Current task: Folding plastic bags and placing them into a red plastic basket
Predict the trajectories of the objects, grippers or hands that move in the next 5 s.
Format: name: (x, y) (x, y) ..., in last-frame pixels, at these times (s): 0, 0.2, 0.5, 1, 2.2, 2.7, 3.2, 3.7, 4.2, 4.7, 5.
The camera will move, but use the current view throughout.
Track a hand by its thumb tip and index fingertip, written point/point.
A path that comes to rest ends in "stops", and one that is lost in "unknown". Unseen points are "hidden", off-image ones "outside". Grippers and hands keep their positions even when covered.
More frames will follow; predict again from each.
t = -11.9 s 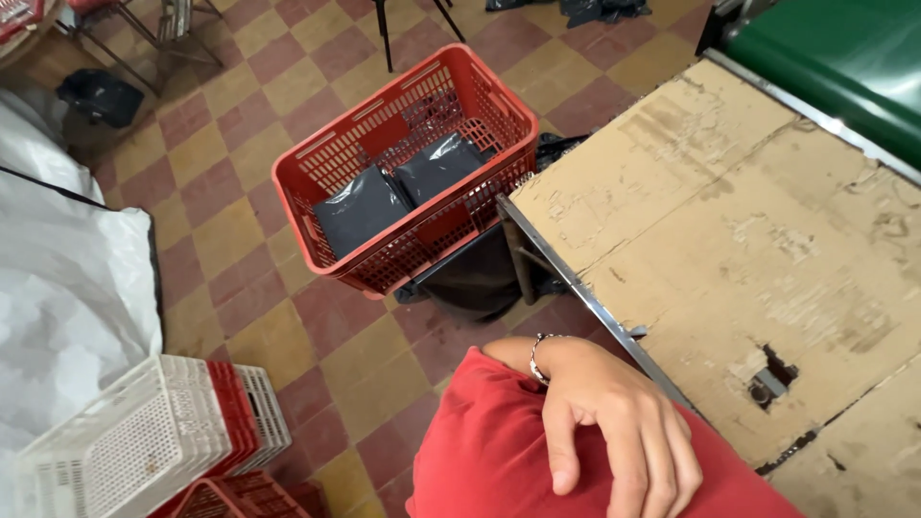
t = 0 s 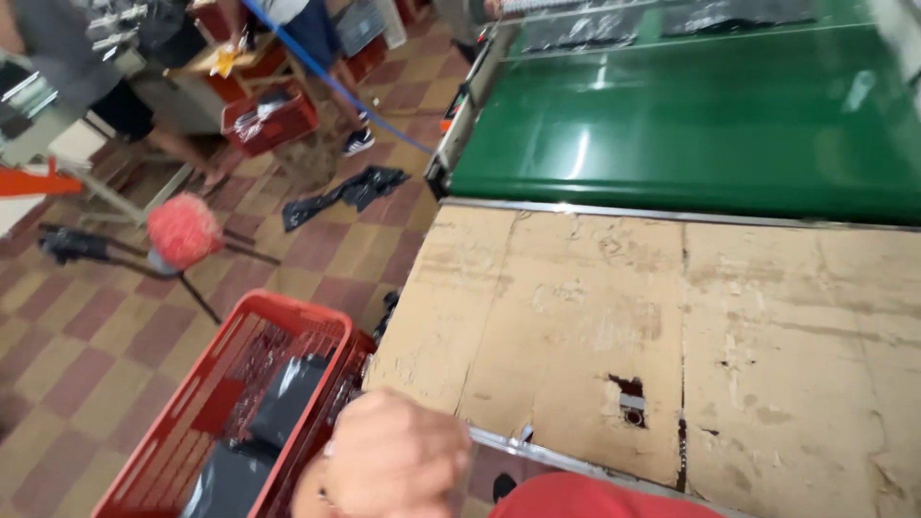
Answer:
black plastic bag stack (narrower): (580, 30) (580, 30) (580, 30) (580, 30) (580, 30) (549, 81) (506, 207) (485, 279) (477, 252) (444, 203) (387, 157)
black plastic bag stack (wider): (737, 14) (737, 14) (737, 14) (737, 14) (737, 14) (719, 157) (705, 298) stops
left hand: (453, 504)/(464, 466) (524, 389)/(528, 394) (574, 367)/(557, 335) (577, 387)/(563, 356) (528, 220)/(544, 230) (521, 247)/(523, 250) (504, 421)/(498, 434) (495, 400)/(499, 397) (484, 424)/(476, 419) (472, 450)/(458, 385) (368, 410)/(388, 382)

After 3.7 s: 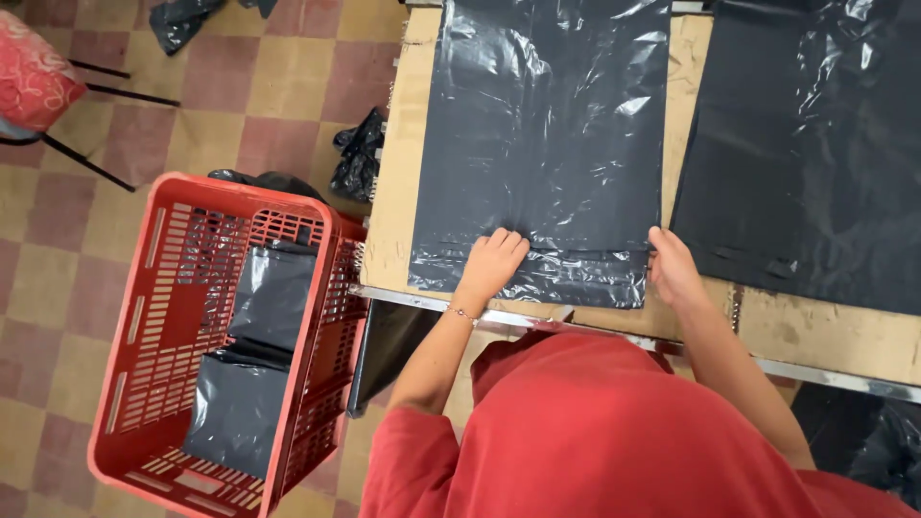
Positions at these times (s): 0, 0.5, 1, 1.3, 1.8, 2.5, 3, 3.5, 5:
black plastic bag stack (narrower): (544, 151) (553, 130) (559, 98) (613, 156) (723, 65) (592, 95) (577, 101) (565, 194) (587, 237)
left hand: (521, 248)/(524, 244) (513, 276)/(503, 274) (506, 305)/(480, 245) (390, 301)/(405, 268) (370, 107)/(387, 106) (478, 128)/(461, 130) (525, 120)/(570, 136) (423, 182)/(458, 183) (477, 222)/(482, 229)
right hand: (653, 229)/(649, 231) (630, 231)/(653, 211) (609, 213)/(603, 188) (706, 261)/(643, 225) (791, 155)/(783, 161) (636, 52)/outside (608, 49)/(613, 22) (666, 263)/(654, 255) (593, 276)/(589, 279)

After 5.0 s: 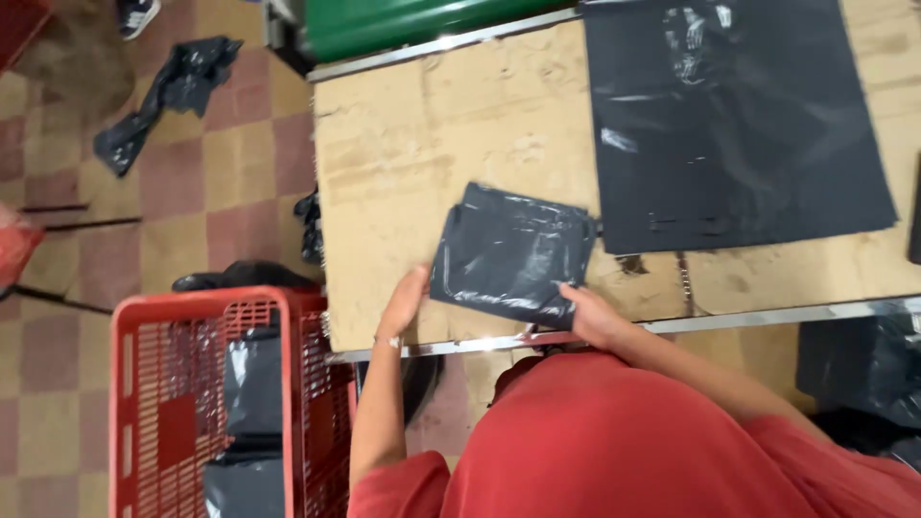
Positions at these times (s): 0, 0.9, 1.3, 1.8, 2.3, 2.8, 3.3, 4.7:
black plastic bag stack (narrower): (512, 256) (569, 255) stops
black plastic bag stack (wider): (731, 122) (730, 74) (759, 56) (915, 118) (728, 127) (696, 125) (708, 126) (732, 188)
left hand: (428, 264)/(438, 269) (685, 203)/(685, 201) (739, 253)/(718, 197) (685, 338)/(723, 316) (521, 62)/(580, 51) (590, 123)/(575, 130) (746, 148)/(729, 115) (704, 290)/(686, 286)
right hand: (556, 283)/(554, 287) (828, 135)/(857, 140) (848, 128)/(871, 106) outside outside/(914, 59) (797, 24)/(798, 35) (755, 21)/outside (695, 294)/(680, 247)

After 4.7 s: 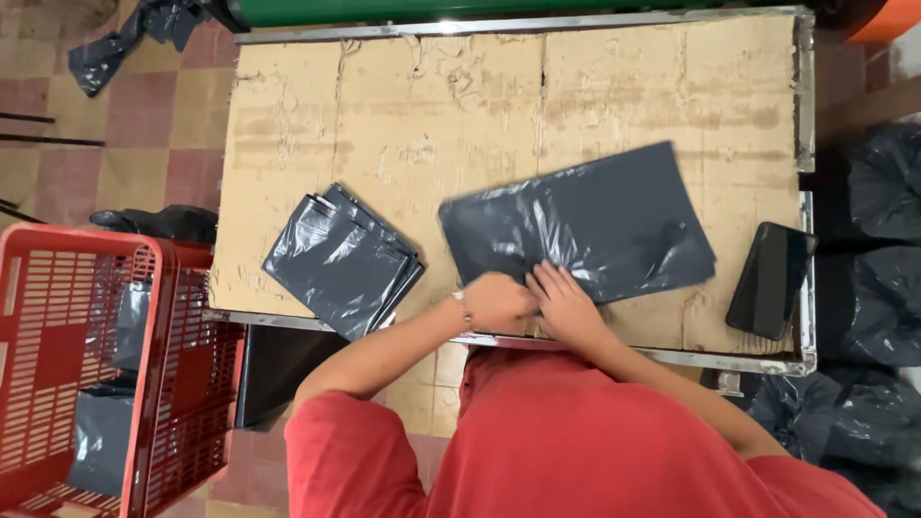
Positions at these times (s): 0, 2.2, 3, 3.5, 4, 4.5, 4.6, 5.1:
black plastic bag stack (narrower): (343, 262) (341, 262) (329, 256) (352, 262) (197, 328) (109, 441) (141, 429) (123, 447)
black plastic bag stack (wider): (578, 230) (450, 290) (340, 247) (356, 255) (199, 322) (109, 438) (141, 427) (122, 445)
left hand: (531, 318)/(519, 311) (327, 221)/(322, 216) (299, 233)/(282, 214) (342, 221)/(325, 209) (111, 338)/(102, 331) (51, 425)/(44, 428) (93, 417)/(86, 418) (76, 396)/(54, 393)
right hand: (535, 319)/(526, 274) (461, 277)/(488, 294) (380, 286)/(389, 256) (363, 337)/(339, 306) (283, 275)/(288, 263) (134, 404)/(139, 398) (154, 405)/(160, 400) (138, 362)/(127, 348)

